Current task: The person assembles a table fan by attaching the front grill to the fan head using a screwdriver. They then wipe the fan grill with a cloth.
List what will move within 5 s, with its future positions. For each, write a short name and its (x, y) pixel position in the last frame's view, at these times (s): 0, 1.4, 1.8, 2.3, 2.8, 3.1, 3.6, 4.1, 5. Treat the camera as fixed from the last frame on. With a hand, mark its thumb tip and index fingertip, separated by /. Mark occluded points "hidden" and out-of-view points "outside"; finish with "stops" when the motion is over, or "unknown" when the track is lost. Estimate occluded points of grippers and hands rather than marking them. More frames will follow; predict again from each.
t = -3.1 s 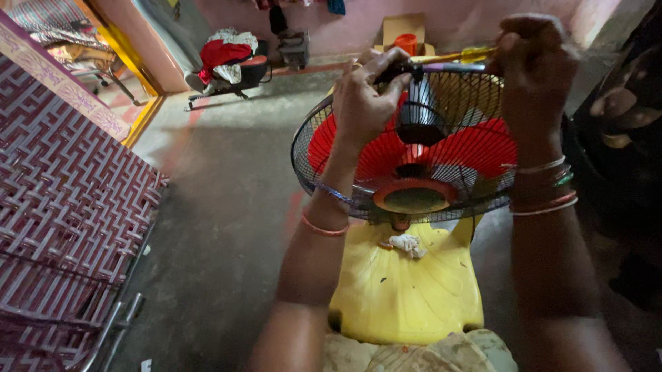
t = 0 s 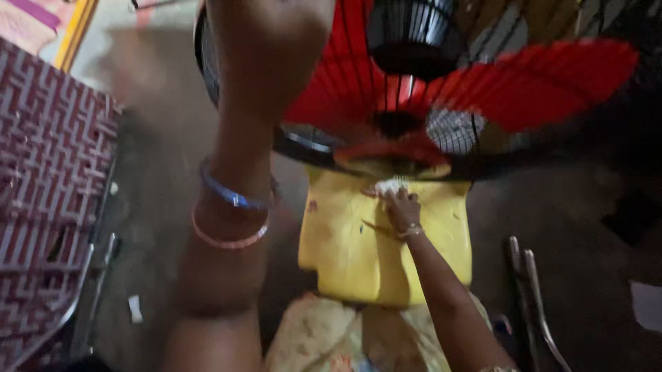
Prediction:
small white cloth: (391, 188) outside outside (386, 16) (304, 67) (353, 113) (301, 146) (325, 170) (316, 162)
right hand: (386, 207)/(388, 191) outside outside (388, 48)/(403, 43) (335, 49)/(315, 45) (419, 99)/(377, 101) (293, 118)/(283, 120) (338, 144)/(324, 139) (343, 136)/(334, 134)

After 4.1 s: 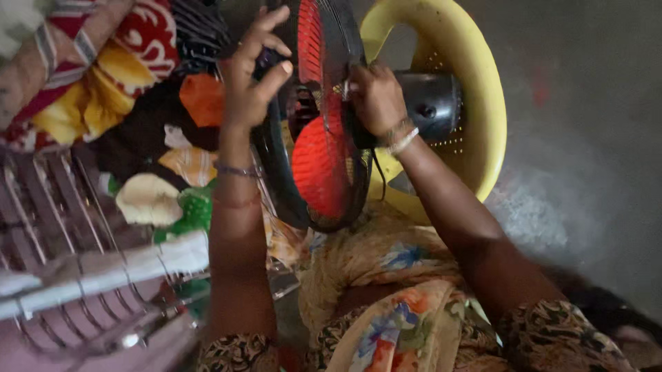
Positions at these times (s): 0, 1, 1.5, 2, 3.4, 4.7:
small white cloth: (348, 90) (360, 80) (361, 146) (310, 91) (281, 90) (331, 90)
right hand: (355, 91)/(352, 82) (371, 88)/(368, 82) (373, 147)/(371, 141) (334, 114)/(323, 95) (294, 87)/(288, 78) (335, 101)/(331, 79)

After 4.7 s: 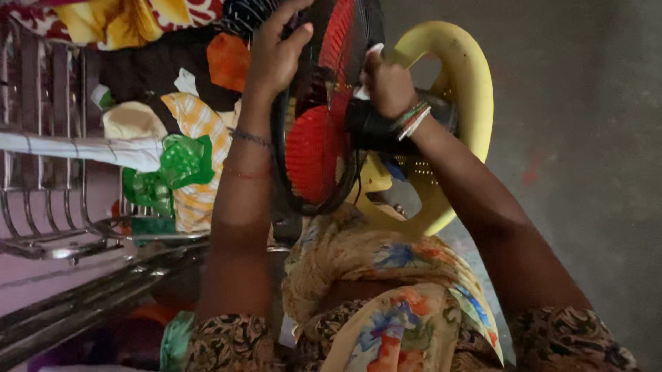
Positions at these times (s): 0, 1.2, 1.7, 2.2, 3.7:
small white cloth: (369, 68) (407, 89) (424, 102) (361, 116) hidden
left hand: (307, 26)/outside (295, 34)/(285, 6) (297, 16)/(269, 14) (294, 6)/(273, 22) (319, 23)/(300, 28)
right hand: (370, 81)/(372, 56) (416, 97)/(408, 82) (440, 106)/(423, 96) (378, 115)/(365, 112) (387, 106)/(375, 119)

